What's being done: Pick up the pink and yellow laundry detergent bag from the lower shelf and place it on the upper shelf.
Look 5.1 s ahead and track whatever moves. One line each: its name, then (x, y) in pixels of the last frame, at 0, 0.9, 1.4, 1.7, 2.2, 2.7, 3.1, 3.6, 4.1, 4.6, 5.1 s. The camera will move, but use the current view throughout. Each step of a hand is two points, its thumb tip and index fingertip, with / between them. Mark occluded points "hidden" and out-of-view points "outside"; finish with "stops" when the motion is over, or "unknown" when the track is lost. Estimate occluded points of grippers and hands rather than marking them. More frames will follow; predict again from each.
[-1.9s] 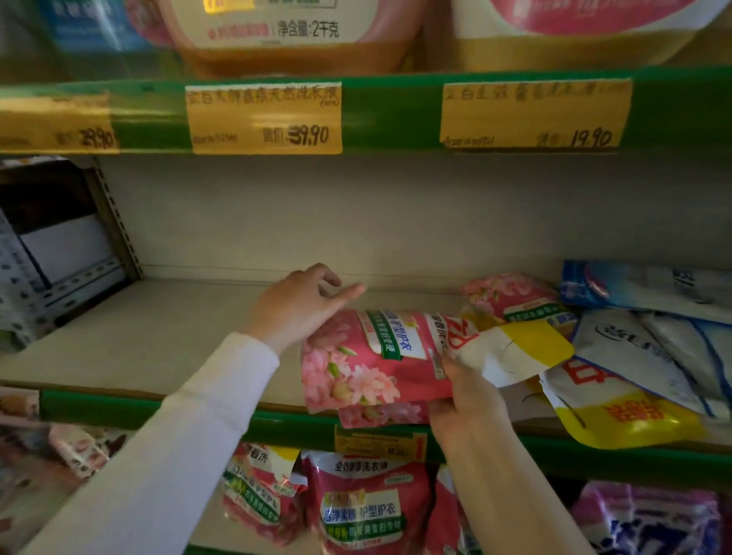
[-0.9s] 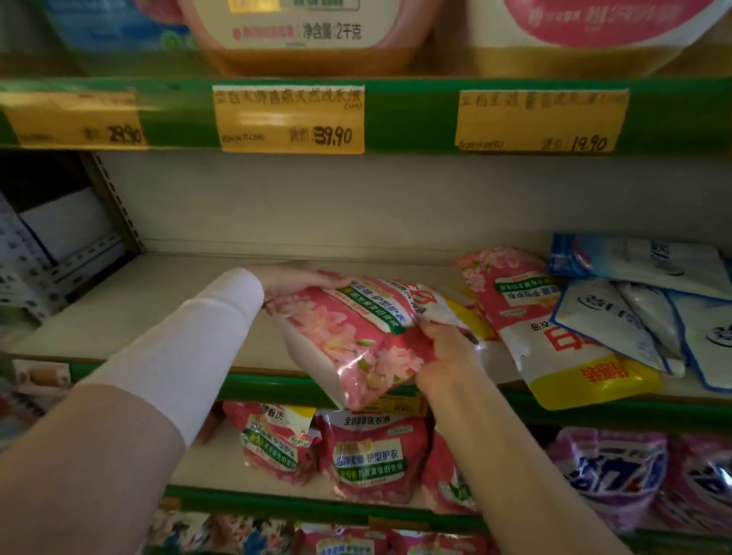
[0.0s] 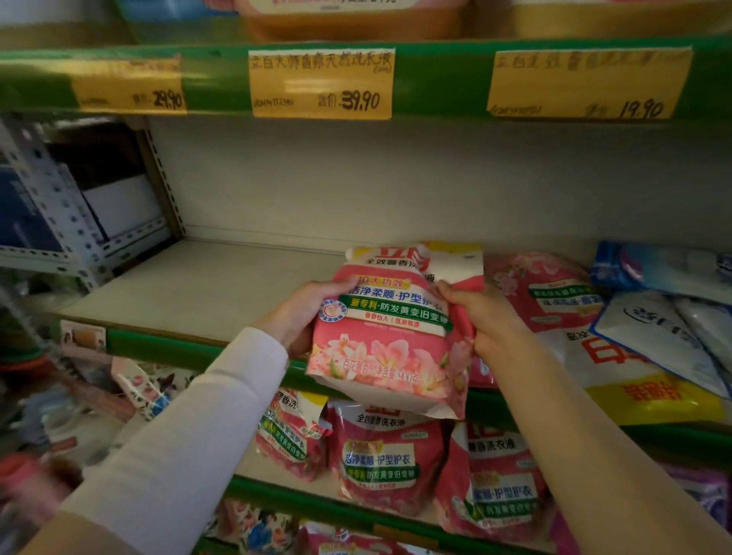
pink and yellow detergent bag: (398, 326) (323, 318) (170, 401) outside hidden hidden hidden hidden hidden hidden hidden
left hand: (363, 287)/(363, 308) (270, 333)/(241, 296) (92, 441)/(43, 402) outside unknown
right hand: (427, 288)/(432, 283) (357, 301)/(348, 287) (201, 357)/(208, 352) outside/(4, 505) unknown

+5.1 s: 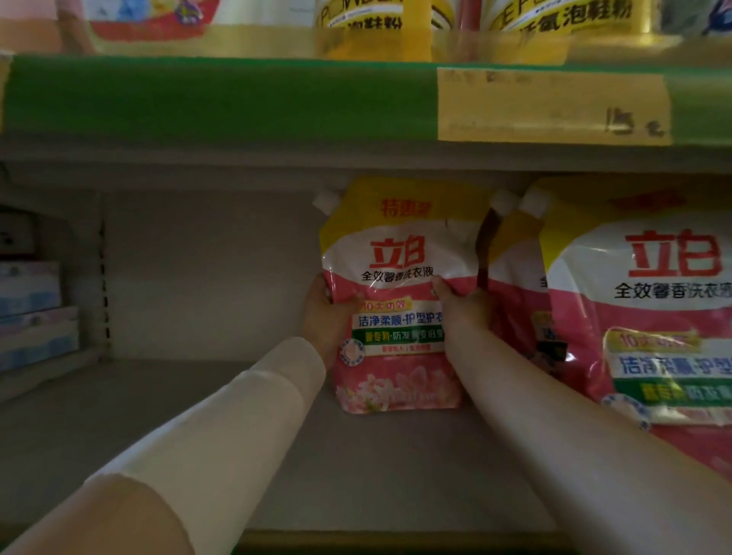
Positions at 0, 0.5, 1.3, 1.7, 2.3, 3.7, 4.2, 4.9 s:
pink and yellow detergent bag: (400, 295) (396, 294) (400, 292) (401, 303) (388, 286) hidden hidden hidden
left hand: (365, 294)/(355, 275) (369, 287)/(354, 275) (368, 286)/(354, 288) (375, 297)/(320, 304) (415, 327)/(389, 349) unknown
right hand: (431, 268)/(445, 288) (430, 267)/(442, 279) (437, 272)/(441, 313) (432, 295)/(484, 360) (465, 320)/(496, 360) unknown

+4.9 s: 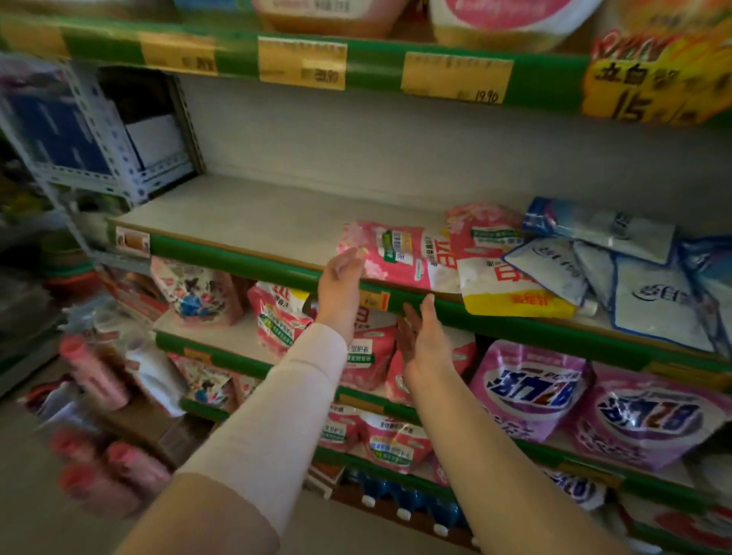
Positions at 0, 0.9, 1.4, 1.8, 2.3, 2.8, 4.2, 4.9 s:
pink and yellow detergent bag: (400, 255) (395, 255) (397, 258) (390, 252) (389, 249) (393, 250) (347, 284) (334, 281)
left hand: (363, 256)/(361, 250) (405, 214)/(401, 226) (413, 218)/(397, 241) (420, 223)/(401, 235) (410, 223)/(387, 241) (398, 227)/(394, 236) (346, 236)/(343, 244) (314, 255)/(316, 252)
right hand: (422, 296)/(410, 299) (423, 271)/(412, 285) (426, 264)/(407, 278) (414, 260)/(395, 278) (416, 261)/(397, 280) (403, 272)/(401, 284) (376, 276)/(397, 290) (364, 266)/(374, 267)

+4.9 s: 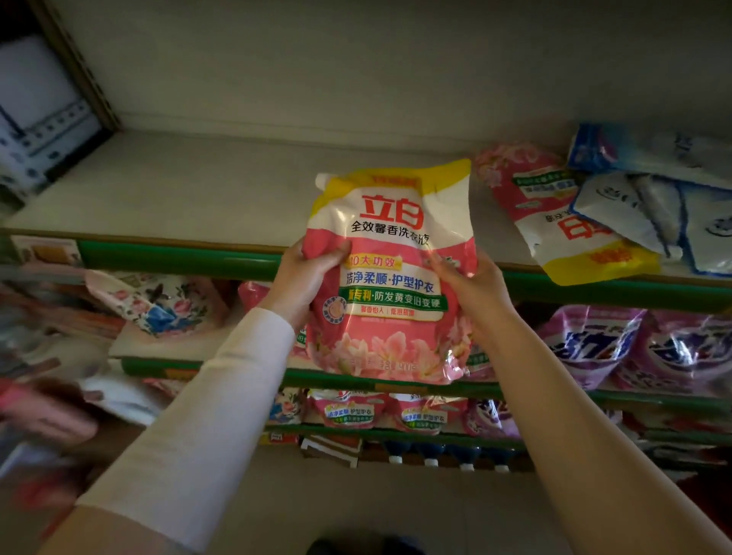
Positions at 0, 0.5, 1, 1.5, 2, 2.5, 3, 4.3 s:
pink and yellow detergent bag: (389, 275) (308, 303) (78, 530) outside hidden hidden hidden hidden
left hand: (352, 243)/(350, 237) (256, 327)/(242, 314) outside unknown
right hand: (427, 249)/(435, 246) (354, 297)/(345, 282) (104, 534)/(124, 534) outside unknown

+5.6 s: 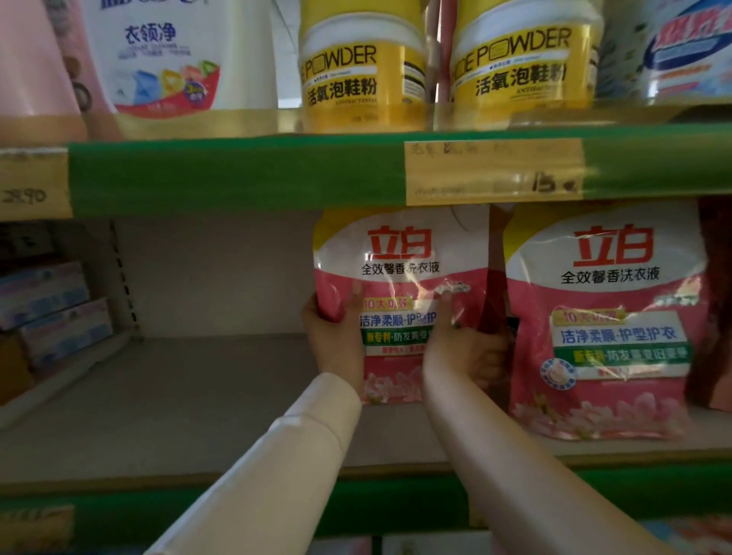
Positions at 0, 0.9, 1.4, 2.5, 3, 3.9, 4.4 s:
pink and yellow detergent bag: (400, 300) (418, 305) (418, 305) hidden hidden hidden hidden
left hand: (365, 283)/(344, 289) (460, 507)/(421, 478) unknown
right hand: (448, 292)/(503, 332) (609, 534)/outside unknown

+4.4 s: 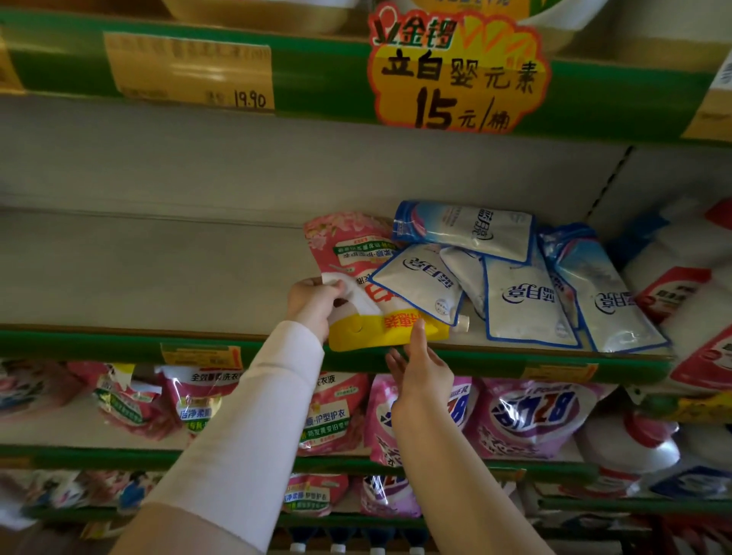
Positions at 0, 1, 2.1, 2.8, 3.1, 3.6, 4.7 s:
pink and yellow detergent bag: (364, 284) (314, 326) (329, 341) (319, 350) (317, 350) (287, 335) (139, 365)
left hand: (348, 282)/(337, 286) (246, 306)/(229, 314) (361, 279)/(345, 282) (331, 295)/(306, 289) (331, 294)/(307, 284) (287, 278)/(258, 274) (50, 398)/(54, 378)
right hand: (413, 317)/(400, 336) (376, 337)/(370, 356) (359, 353)/(361, 356) (304, 399)/(284, 387) (277, 369)/(284, 367) (290, 368)/(297, 373) (179, 332)/(196, 330)

